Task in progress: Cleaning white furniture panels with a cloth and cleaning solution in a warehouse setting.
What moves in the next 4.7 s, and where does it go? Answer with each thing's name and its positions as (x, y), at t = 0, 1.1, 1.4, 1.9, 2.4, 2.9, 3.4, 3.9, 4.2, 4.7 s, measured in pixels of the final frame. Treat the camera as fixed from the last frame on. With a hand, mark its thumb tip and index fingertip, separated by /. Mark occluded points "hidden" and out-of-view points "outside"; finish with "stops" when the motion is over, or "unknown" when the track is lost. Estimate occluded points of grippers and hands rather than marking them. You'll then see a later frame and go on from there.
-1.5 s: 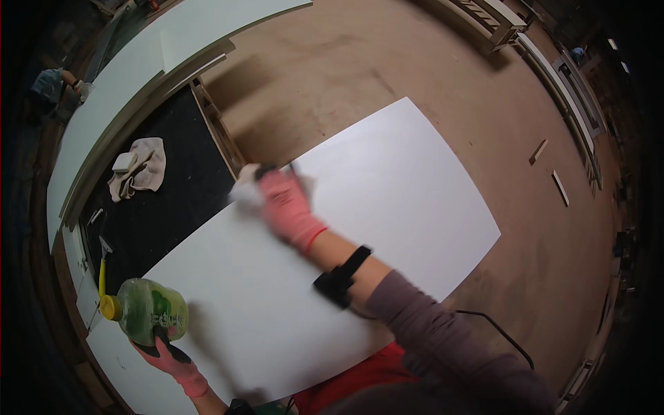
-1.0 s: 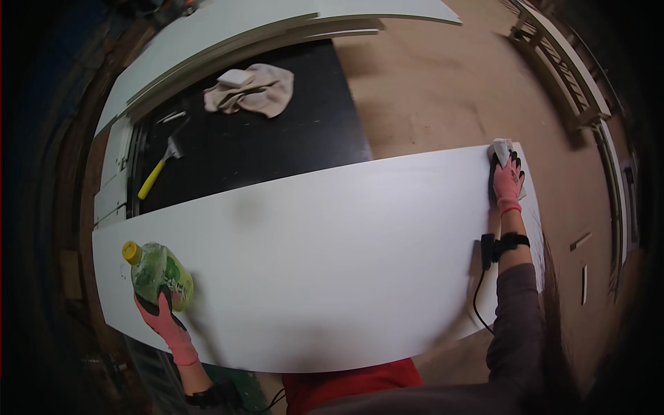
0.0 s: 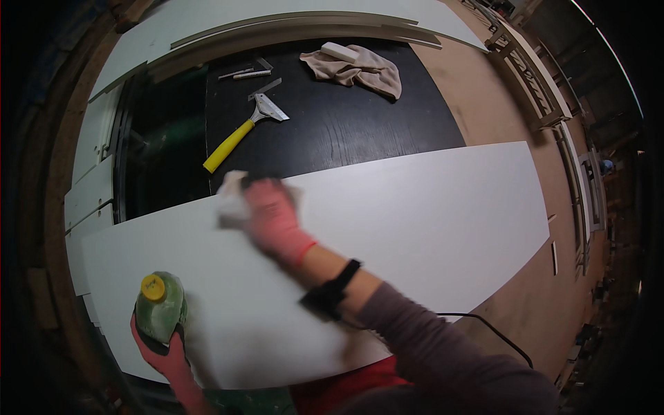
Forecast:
green plastic bottle with yellow cap: (161, 308) (199, 245) (162, 263) (103, 266) (85, 259) (85, 319) (99, 328) (115, 328) (118, 332) (95, 314)
folded white wiping cloth: (254, 199) (465, 155) (464, 150) (252, 193) (146, 223) (95, 240) (96, 250) (313, 178) (149, 225) (203, 205)
left hand: (171, 335)/(136, 311) (210, 270)/(175, 242) (168, 284)/(143, 254) (108, 280)/(95, 260) (95, 273)/(89, 253) (91, 330)/(75, 323) (103, 337)/(92, 333) (115, 341)/(109, 335) (120, 344)/(114, 339) (98, 328)/(89, 325)
right hand: (246, 220)/(250, 195) (455, 154)/(465, 148) (460, 153)/(469, 148) (248, 218)/(254, 185) (140, 242)/(144, 217) (96, 255)/(92, 233) (98, 270)/(92, 245) (299, 192)/(316, 179) (147, 239)/(151, 211) (197, 220)/(201, 202)

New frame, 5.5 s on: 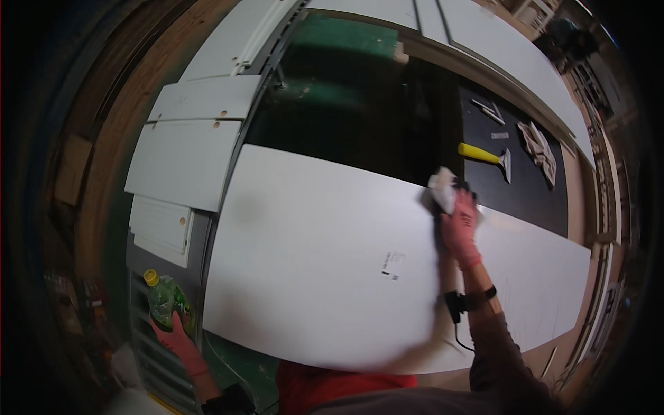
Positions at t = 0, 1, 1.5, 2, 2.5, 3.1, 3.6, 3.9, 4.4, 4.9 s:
green plastic bottle with yellow cap: (168, 303) (180, 364) (184, 368) (186, 363) (166, 317) (251, 301) (252, 303) (255, 294) (353, 330) (382, 330)
folded white wiping cloth: (448, 195) (240, 174) (211, 313) (213, 305) (274, 358) (428, 338) (483, 282) (244, 342) (487, 350) (470, 337)
left hand: (170, 315)/(150, 310) (191, 374)/(174, 376) (193, 376)/(175, 375) (194, 373)/(175, 371) (172, 331)/(153, 319) (235, 316)/(224, 284) (234, 317)/(227, 292) (231, 309)/(224, 285) (326, 330)/(359, 317) (371, 338)/(396, 335)
right hand: (440, 216)/(454, 189) (237, 213)/(230, 188) (224, 320)/(204, 300) (226, 318)/(206, 299) (279, 372)/(260, 351) (415, 348)/(437, 335) (469, 286)/(483, 276) (228, 348)/(224, 328) (475, 346)/(493, 344) (454, 342)/(475, 332)

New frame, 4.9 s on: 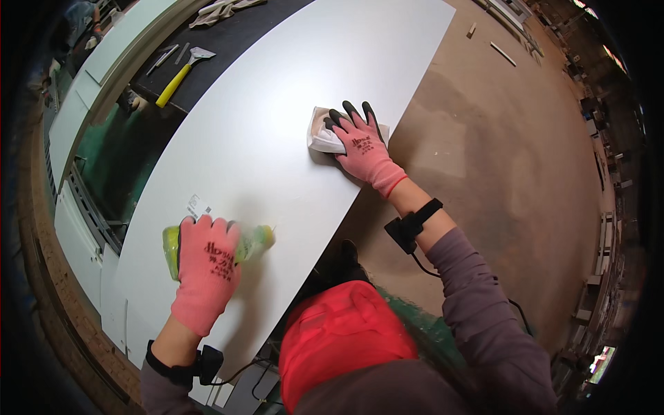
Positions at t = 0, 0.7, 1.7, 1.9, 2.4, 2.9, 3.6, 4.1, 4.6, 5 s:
green plastic bottle with yellow cap: (218, 246) (165, 370) (208, 414) outside (195, 401) (176, 377) (207, 410) outside (197, 400) (156, 350)
folded white wiping cloth: (340, 133) (215, 363) (226, 275) (213, 365) (257, 231) (237, 360) (249, 348) (120, 262) (241, 366) (254, 286)
left hand: (229, 258)/(232, 233) (173, 383)/(148, 379) outside outside (205, 408)/(192, 414) (190, 384)/(170, 387) (220, 413)/outside outside (210, 404)/(194, 411) (170, 360)/(146, 363)
right hand: (339, 154)/(337, 126) (220, 375)/(210, 369) (239, 288)/(222, 267) (225, 380)/(204, 363) (261, 258)/(248, 231) (250, 368)/(229, 362) (262, 347)/(242, 345) (129, 278)/(114, 264) (265, 381)/(237, 373) (257, 306)/(239, 278)

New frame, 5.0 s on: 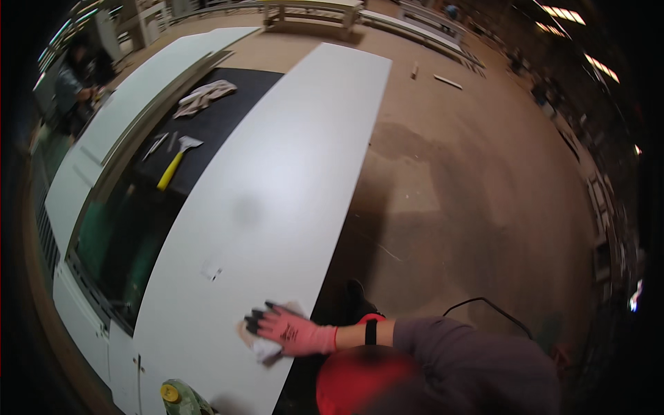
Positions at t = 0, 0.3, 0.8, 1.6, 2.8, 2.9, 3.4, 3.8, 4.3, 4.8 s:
green plastic bottle with yellow cap: (185, 400) (227, 309) (258, 236) (280, 171) (248, 183) (239, 195) (247, 162) (256, 187) (225, 240) (206, 231)
folded white wiping cloth: (270, 334) (337, 161) (285, 282) (339, 137) (299, 205) (306, 140) (285, 201) (360, 88) (275, 115) (260, 209)
left hand: (199, 409)/(174, 414) (242, 325)/(205, 312) (272, 250)/(238, 237) (285, 182)/(289, 162) (249, 204)/(228, 174) (246, 211)/(225, 183) (246, 178)/(230, 152) (261, 202)/(242, 180) (242, 250)/(209, 251) (216, 244)/(184, 237)
right hand: (276, 351)/(255, 328) (330, 168)/(333, 148) (289, 297)/(264, 273) (339, 148)/(337, 131) (299, 207)/(283, 194) (311, 144)/(309, 130) (285, 213)/(267, 189) (356, 93)/(359, 85) (273, 127)/(272, 115) (263, 218)/(253, 210)

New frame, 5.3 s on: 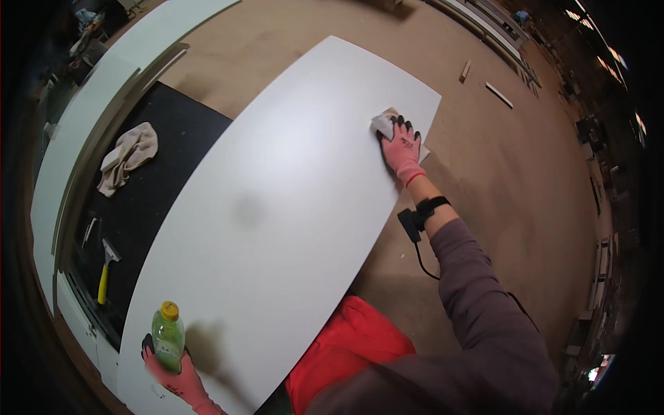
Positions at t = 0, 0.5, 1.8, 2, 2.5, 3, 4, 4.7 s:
green plastic bottle with yellow cap: (168, 337) (237, 246) (239, 126) (208, 161) (186, 185) (188, 169) (261, 113) (271, 111)
folded white wiping cloth: (394, 133) (277, 320) (331, 87) (294, 153) (325, 74) (256, 128) (326, 52) (388, 79)
left hand: (177, 354)/(145, 343) (232, 271)/(210, 240) (243, 145)/(243, 114) (209, 184)/(195, 154) (187, 215)/(164, 186) (190, 201)/(165, 170) (261, 130)/(249, 104) (254, 130)/(242, 108)
right hand: (377, 140)/(390, 124) (287, 344)/(259, 314) (326, 101)/(325, 84) (285, 174)/(278, 147) (317, 84)/(320, 67) (246, 147)/(245, 123) (316, 58)/(320, 46) (375, 82)/(388, 71)

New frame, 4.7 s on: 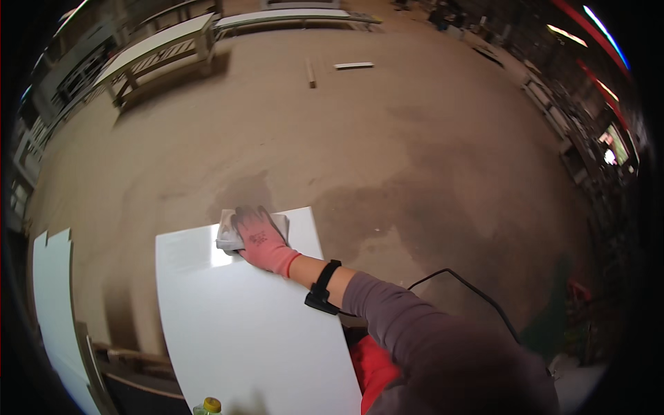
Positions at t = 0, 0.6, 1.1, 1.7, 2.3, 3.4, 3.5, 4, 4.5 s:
green plastic bottle with yellow cap: (209, 408) outside outside outside outside outside outside outside outside
folded white wiping cloth: (247, 230) (294, 253) (239, 245) outside (261, 260) (238, 335) (230, 383) (204, 354) (297, 302)
right hand: (238, 250)/(239, 220) (290, 277)/(286, 239) (225, 264)/(228, 242) outside (261, 278)/(251, 251) (236, 355)/(221, 326) (233, 405)/(213, 380) (204, 374)/(188, 347) (311, 320)/(291, 295)

